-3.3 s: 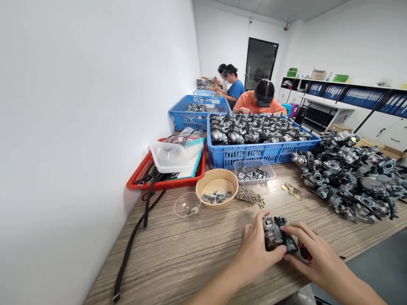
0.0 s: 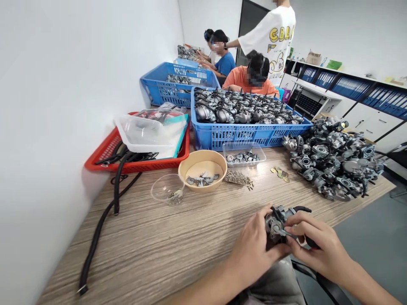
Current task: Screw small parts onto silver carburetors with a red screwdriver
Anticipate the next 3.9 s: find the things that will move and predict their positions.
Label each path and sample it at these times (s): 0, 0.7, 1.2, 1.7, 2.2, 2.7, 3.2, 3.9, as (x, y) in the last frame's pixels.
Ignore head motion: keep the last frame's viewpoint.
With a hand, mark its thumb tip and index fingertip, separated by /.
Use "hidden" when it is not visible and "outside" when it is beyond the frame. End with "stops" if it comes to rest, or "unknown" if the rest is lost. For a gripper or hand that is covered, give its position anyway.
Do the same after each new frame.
red-handled screwdriver: (312, 242) (311, 258) (321, 246) (320, 239) (326, 211) (333, 180) (288, 174) (287, 184)
left hand: (285, 247)/(273, 210) (280, 243)/(276, 221) (274, 240)/(272, 218) (273, 241)/(272, 219) (271, 235)/(273, 215) (274, 237)/(271, 218) (275, 235)/(272, 218) (272, 233)/(271, 217)
right hand: (292, 232)/(291, 240) (293, 238)/(289, 243) (290, 237)/(285, 241) (284, 236)/(281, 236) (289, 230)/(283, 230) (325, 174)/(340, 179) (290, 165)/(292, 165) (284, 186)/(294, 181)

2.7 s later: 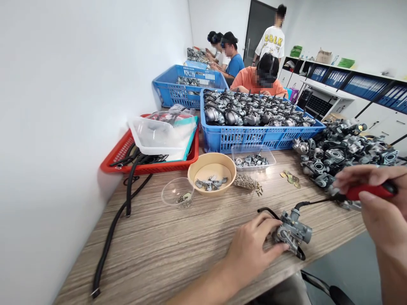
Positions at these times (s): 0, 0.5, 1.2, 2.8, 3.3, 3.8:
red-handled screwdriver: (359, 193) (303, 182) (301, 192) hidden hidden (335, 218)
right hand: (349, 186)/(367, 193) (305, 173)/(307, 173) (298, 195)/(309, 190) unknown

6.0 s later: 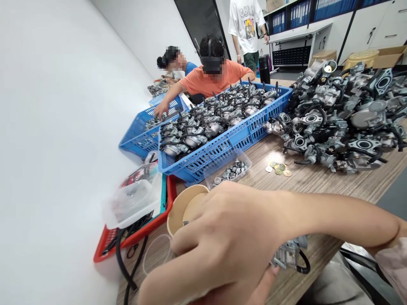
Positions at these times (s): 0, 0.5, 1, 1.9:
red-handled screwdriver: hidden (214, 250) (220, 242) (231, 169)
right hand: outside/(170, 290) (191, 270)/(193, 265) (199, 248)/(203, 249) (219, 172)/(224, 166)

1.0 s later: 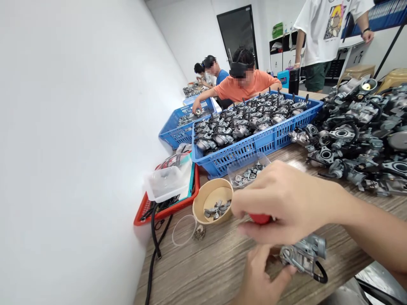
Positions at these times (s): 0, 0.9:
red-handled screwdriver: (259, 218) (258, 168)
right hand: (243, 219)/(246, 220) (247, 168)/(253, 164)

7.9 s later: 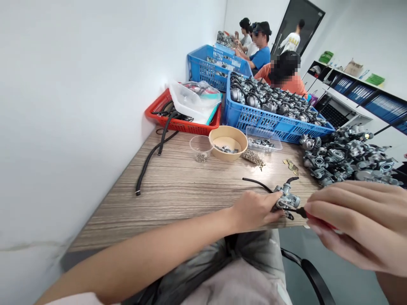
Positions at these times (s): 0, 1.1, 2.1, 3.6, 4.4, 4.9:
silver carburetor with black hoses: (286, 201) (284, 206) (287, 209) (292, 209) stops
red-handled screwdriver: hidden (320, 225) (355, 248) outside outside (404, 255)
left hand: (284, 214)/(281, 196) (285, 212)/(280, 203) (288, 214)/(287, 207) (296, 209)/(297, 208) (294, 211)/(294, 204) (297, 213)/(296, 205)

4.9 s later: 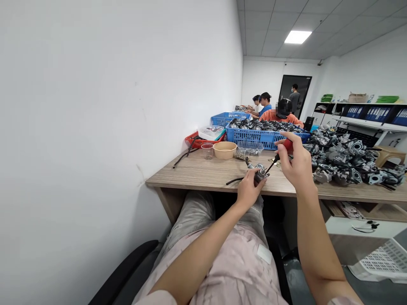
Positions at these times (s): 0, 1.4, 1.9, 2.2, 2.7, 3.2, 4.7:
red-handled screwdriver: (282, 150) (285, 150) (283, 146) (282, 147) (276, 150) (274, 154) (277, 150)
right hand: (281, 146)/(279, 133) (283, 148)/(283, 130) (283, 143)/(285, 133) (281, 143)/(284, 133) (278, 149)/(275, 131) (271, 150)/(270, 137) (272, 151)/(272, 135)

